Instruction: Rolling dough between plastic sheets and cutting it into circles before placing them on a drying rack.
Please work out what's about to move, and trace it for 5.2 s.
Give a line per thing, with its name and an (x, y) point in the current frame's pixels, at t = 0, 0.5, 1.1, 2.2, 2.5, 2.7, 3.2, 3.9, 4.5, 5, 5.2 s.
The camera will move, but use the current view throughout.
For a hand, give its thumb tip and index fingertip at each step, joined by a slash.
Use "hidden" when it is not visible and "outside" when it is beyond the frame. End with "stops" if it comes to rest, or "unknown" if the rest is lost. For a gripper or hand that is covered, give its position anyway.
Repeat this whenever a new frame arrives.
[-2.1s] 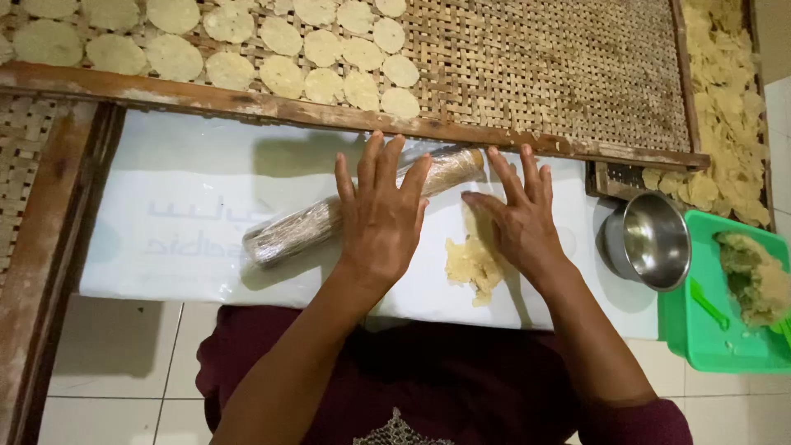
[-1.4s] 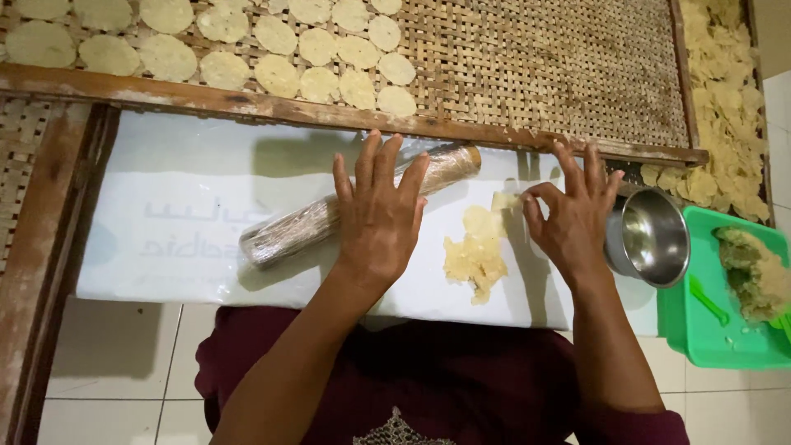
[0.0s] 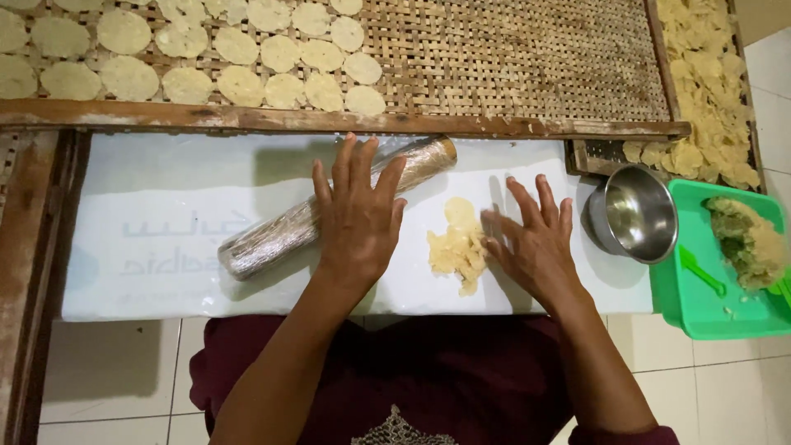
irregular piece of dough: (456, 253) (454, 256) (447, 255) (464, 264) (471, 263) stops
thin dough circle: (460, 213) (460, 213) (460, 213) (460, 213) (458, 214) (455, 215) (460, 209) (489, 133) (430, 28) outside outside
left hand: (396, 203)/(399, 160) (395, 206)/(399, 162) (396, 206)/(399, 163) (397, 208)/(401, 164) (400, 209)/(403, 165) (399, 207)/(402, 164) (401, 208)/(403, 166) (406, 210)/(404, 165) (409, 210)/(410, 158) (410, 228)/(409, 182) (411, 230)/(411, 186)
right hand: (487, 238)/(486, 218) (489, 255)/(482, 252) (474, 272)/(459, 265) (483, 267)/(482, 254) (474, 227)/(470, 218) (465, 232)/(463, 221) (475, 221)/(469, 204) (522, 117)/(506, 99) (443, 9)/(437, 5) outside outside

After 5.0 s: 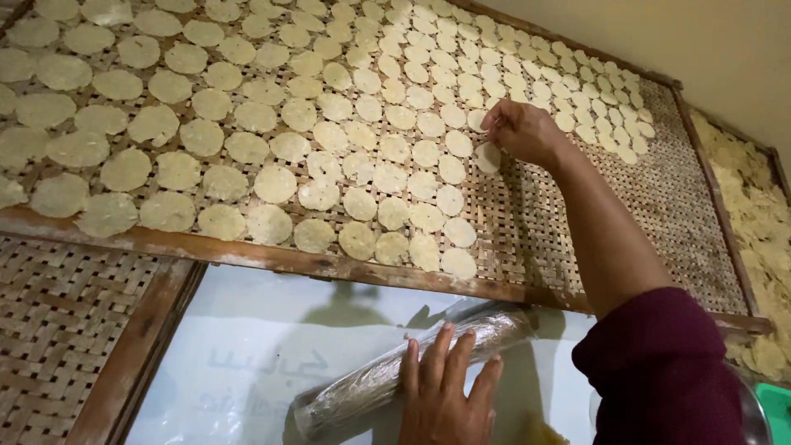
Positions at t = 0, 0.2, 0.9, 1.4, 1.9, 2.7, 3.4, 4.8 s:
thin dough circle: (488, 157) (486, 154) (488, 158) (487, 146) (486, 137) (487, 150) (486, 166) (487, 147)
left hand: (492, 408)/(497, 362) (491, 408)/(496, 365) (481, 401)/(495, 371) (486, 403)/(496, 371) (487, 394)/(496, 371) (492, 393)/(496, 368) (492, 400)/(499, 379) (495, 396)/(498, 376)
right hand: (495, 131)/(485, 131) (489, 131)/(486, 124) (486, 152)/(491, 151) (490, 137)/(489, 133) (499, 136)/(496, 125) (490, 148)/(486, 131) (490, 149)/(485, 154) (489, 130)/(482, 119)

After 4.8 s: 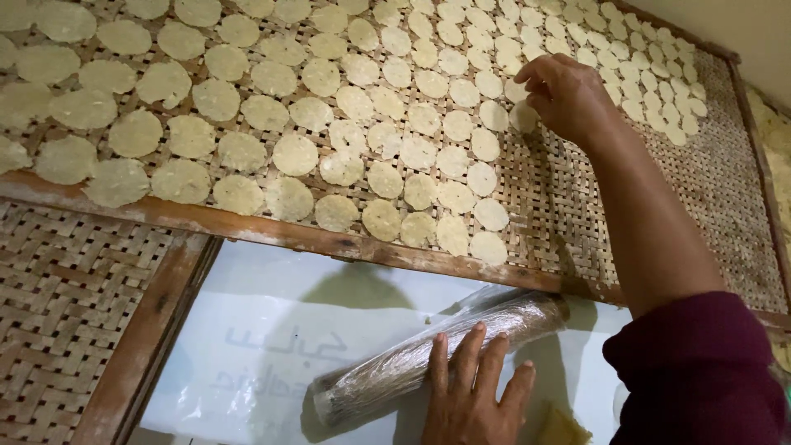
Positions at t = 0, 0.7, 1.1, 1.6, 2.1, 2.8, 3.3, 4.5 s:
plastic-wrapped rolling pin: (439, 356) (439, 356) (439, 356) (458, 356) (447, 351) (538, 421) (535, 374) (539, 367)
small translucent round cutter: (637, 409) (637, 409) (637, 409) (682, 427) (696, 416) (713, 402) stops
left hand: (519, 385)/(525, 364) (515, 386)/(524, 365) (516, 387)/(530, 352) (523, 374)/(529, 353) (479, 383)/(499, 341) (579, 436)/(593, 388) (560, 337)/(595, 299) (574, 338)/(586, 284)
right hand: (530, 96)/(522, 83) (532, 94)/(524, 89) (597, 123)/(587, 98) (688, 431)/(684, 400) (635, 428)/(654, 390) outside/(618, 405) (621, 353)/(617, 314) (632, 344)/(640, 301)

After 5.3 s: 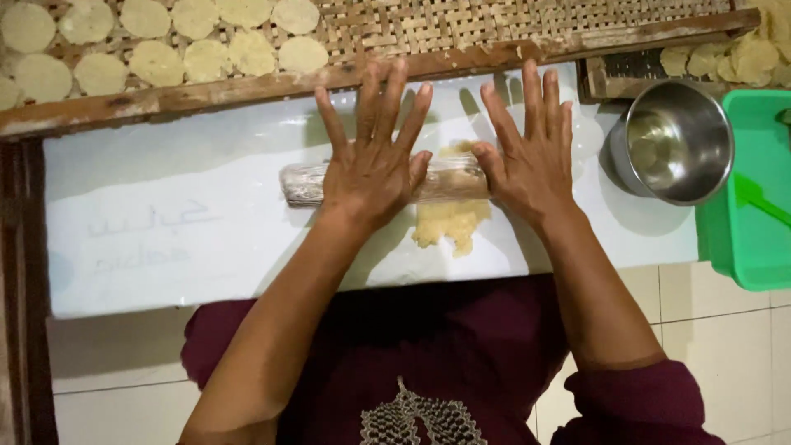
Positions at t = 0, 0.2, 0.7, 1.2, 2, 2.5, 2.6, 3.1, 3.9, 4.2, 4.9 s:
plastic-wrapped rolling pin: (408, 180) (403, 208) (403, 142) (404, 170) (400, 198) (350, 176) (301, 189) (255, 189) (238, 204) stops
small translucent round cutter: (571, 160) (571, 160) (571, 160) (571, 160) (571, 160) (556, 186) (553, 190) (442, 170) (436, 176) stops
left hand: (432, 152)/(419, 85) (429, 193)/(414, 139) (422, 173)/(439, 103) (432, 152)/(429, 90) (428, 222)/(425, 167) (356, 195)/(358, 138) (319, 203)/(311, 148) (297, 191)/(267, 143) (292, 173)/(258, 140) (292, 173)/(263, 142) (291, 173)/(265, 142)
right hand: (476, 145)/(488, 88) (474, 190)/(496, 131) (503, 185)/(505, 111) (468, 150)/(473, 101) (457, 202)/(478, 141) (552, 209)/(555, 160) (553, 218)/(539, 175) (455, 192)/(427, 152) (454, 198)/(426, 161) (457, 193)/(427, 162) (437, 198)/(436, 138)

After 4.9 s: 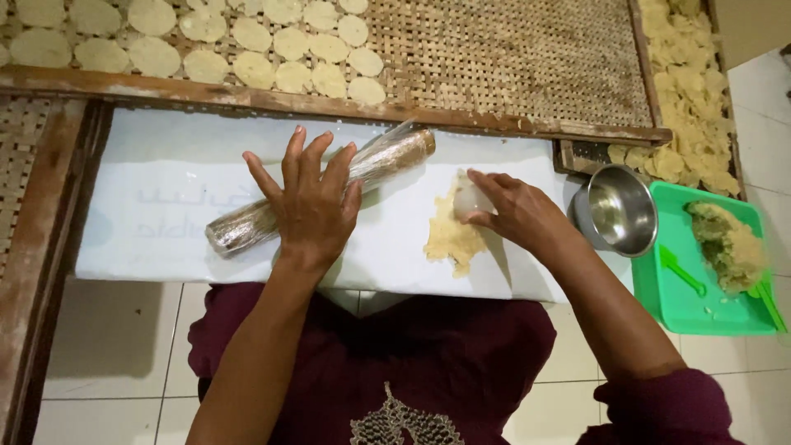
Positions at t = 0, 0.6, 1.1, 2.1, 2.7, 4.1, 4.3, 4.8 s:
small translucent round cutter: (472, 201) (473, 205) (532, 218) (551, 231) stops
left hand: (356, 180)/(350, 149) (352, 182)/(351, 148) (357, 182)/(355, 149) (358, 182)/(358, 150) (360, 184)/(360, 151) (422, 208)/(434, 205) (451, 204)/(447, 203) (454, 202)/(449, 194)
right hand: (469, 220)/(472, 173) (473, 223)/(469, 187) (536, 237)/(528, 201) (468, 219)/(463, 201) (489, 210)/(474, 197) (484, 207)/(466, 208) (483, 208)/(464, 206) (509, 206)/(487, 202)

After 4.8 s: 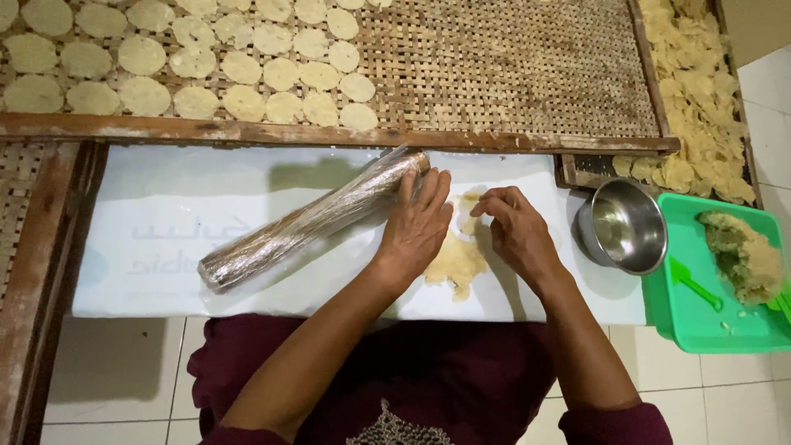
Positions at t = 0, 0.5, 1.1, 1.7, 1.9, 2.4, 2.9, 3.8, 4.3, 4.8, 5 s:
thin dough circle: (467, 222) (465, 219) (464, 228) (457, 206) (457, 205) (439, 197) (423, 193) (399, 18) (399, 25) (392, 28) (393, 28)
left hand: (445, 216)/(440, 208) (443, 225)/(466, 192) (450, 234)/(476, 213) (449, 199)/(452, 170) (445, 192)/(451, 168) (426, 180)/(430, 152) (403, 166)/(407, 137) (249, 123)/(264, 93) (241, 114)/(257, 82) (246, 117)/(263, 85) (250, 117)/(266, 83)
right hand: (501, 218)/(478, 215) (504, 227)/(478, 231) (521, 221)/(491, 224) (485, 201)/(474, 191) (481, 192)/(472, 181) (455, 195)/(458, 180) (435, 186)/(429, 175) (425, 20)/outside (423, 35)/(406, 9) (414, 35)/(401, 6) (425, 41)/(401, 8)

